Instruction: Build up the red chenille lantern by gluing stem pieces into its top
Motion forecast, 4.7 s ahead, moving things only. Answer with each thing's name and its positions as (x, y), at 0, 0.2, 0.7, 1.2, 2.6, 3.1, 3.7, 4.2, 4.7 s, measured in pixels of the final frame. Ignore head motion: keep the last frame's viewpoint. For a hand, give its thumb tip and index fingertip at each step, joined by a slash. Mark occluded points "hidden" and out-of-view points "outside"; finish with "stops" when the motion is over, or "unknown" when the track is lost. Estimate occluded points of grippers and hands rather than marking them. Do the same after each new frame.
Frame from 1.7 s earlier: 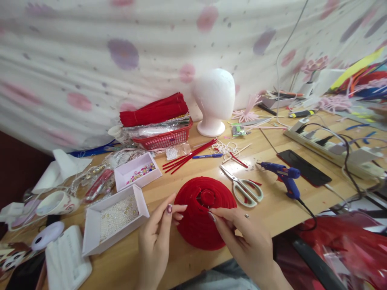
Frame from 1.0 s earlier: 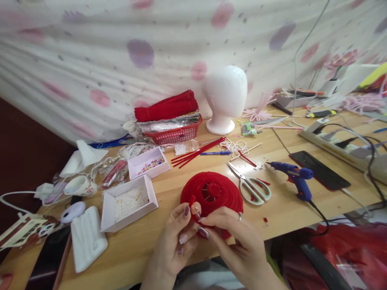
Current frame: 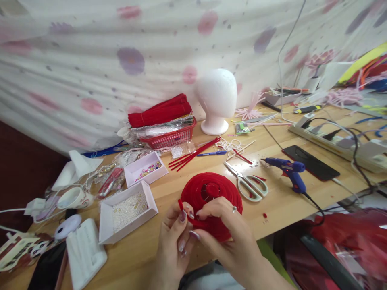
short red chenille stem piece: (184, 213) (188, 214) (191, 214) (188, 219) hidden hidden (217, 165) (218, 170) (212, 181)
red chenille lantern: (211, 203) (211, 203) (211, 203) (211, 203) hidden hidden (206, 191) (208, 185) (213, 190)
left hand: (188, 214)/(190, 214) (189, 211)/(191, 214) (188, 210)/(193, 216) (182, 206)/(185, 219) unknown
right hand: (198, 224)/(199, 220) (200, 222)/(201, 222) (205, 220)/(202, 221) (203, 224)/(194, 221) unknown

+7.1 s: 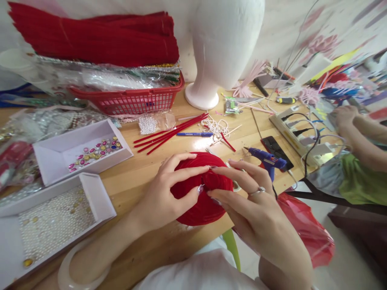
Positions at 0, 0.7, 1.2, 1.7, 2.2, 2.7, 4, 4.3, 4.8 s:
short red chenille stem piece: (204, 188) (205, 190) (208, 193) (207, 191) (206, 191) (206, 191) (175, 201) (168, 196) (161, 194)
red chenille lantern: (201, 188) (201, 190) (202, 189) (203, 190) (203, 189) (203, 189) (196, 195) stops
left hand: (194, 184)/(209, 168) (193, 186)/(207, 172) (198, 189)/(208, 172) (196, 187)/(208, 172) (197, 188)/(209, 173) (196, 188)/(208, 172) (162, 190)/(167, 190) (167, 200)/(173, 204) (163, 198)/(168, 202)
right hand: (226, 194)/(212, 194) (211, 202)/(210, 201) (210, 200)/(211, 202) (210, 202)/(213, 199) (208, 202)/(212, 203) (209, 200)/(213, 200) (289, 184)/(303, 180) (259, 165)/(262, 169) unknown

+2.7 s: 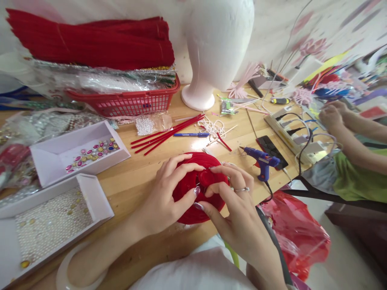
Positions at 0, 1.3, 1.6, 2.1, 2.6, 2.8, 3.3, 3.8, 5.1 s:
short red chenille stem piece: (201, 188) (171, 199) (164, 195) (158, 193) (162, 190) stops
blue hot glue gun: (262, 160) (262, 160) (262, 160) (257, 156) (247, 147) (240, 150) (239, 151) (247, 149) (239, 158)
red chenille lantern: (199, 188) (193, 194) stops
left hand: (192, 186)/(203, 171) (158, 188)/(164, 189) (164, 199)/(170, 203) (159, 196)/(165, 201) (161, 194)/(165, 197) (161, 194)/(164, 196) (163, 194)/(166, 196) stops
right hand: (204, 197)/(208, 197) (282, 181)/(295, 177) (254, 163)/(257, 167) unknown

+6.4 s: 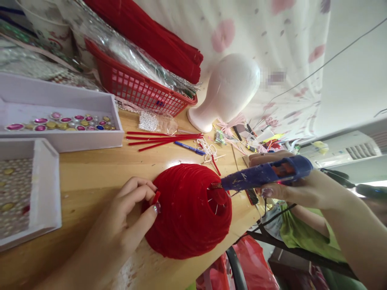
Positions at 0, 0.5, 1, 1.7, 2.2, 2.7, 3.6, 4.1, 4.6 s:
blue hot glue gun: (266, 173) (261, 169) (271, 180) (269, 180) (272, 180) (272, 184) (293, 202) (284, 218) (324, 221)
right hand: (258, 194)/(256, 186) (252, 193)/(246, 195) (260, 204)/(260, 205) (257, 201)/(253, 199) (259, 203)/(252, 200) (259, 206)/(258, 204) (277, 225)/(280, 220) (266, 233)/(272, 223) (314, 209)/(283, 195)

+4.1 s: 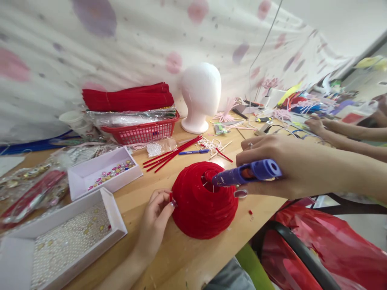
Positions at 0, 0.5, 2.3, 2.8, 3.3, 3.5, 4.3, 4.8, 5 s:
short red chenille stem piece: (171, 197) (171, 198) (229, 266) (224, 248) (219, 232) (229, 203) (213, 199) (205, 198) (205, 198)
blue hot glue gun: (247, 173) (296, 162) (265, 165) stops
red chenille lantern: (204, 200) (204, 200) (204, 200) (204, 200) (204, 200) (197, 200) (199, 206) stops
left hand: (175, 199)/(175, 209) (174, 199)/(175, 206) (226, 243)/(217, 267) unknown
right hand: (236, 189)/(251, 181) (289, 156)/(270, 155) (242, 264)/(230, 259) unknown

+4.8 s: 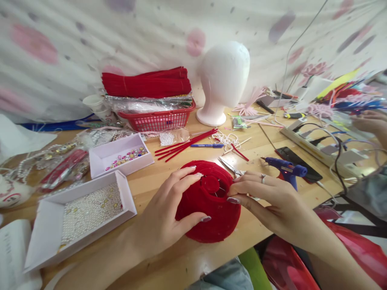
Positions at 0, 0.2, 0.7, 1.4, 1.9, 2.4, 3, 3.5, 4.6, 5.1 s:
left hand: (202, 212)/(202, 178) (198, 209)/(202, 185) (194, 210)/(202, 190) (195, 211)/(201, 191) (194, 210)/(201, 190) (193, 208)/(202, 191) stops

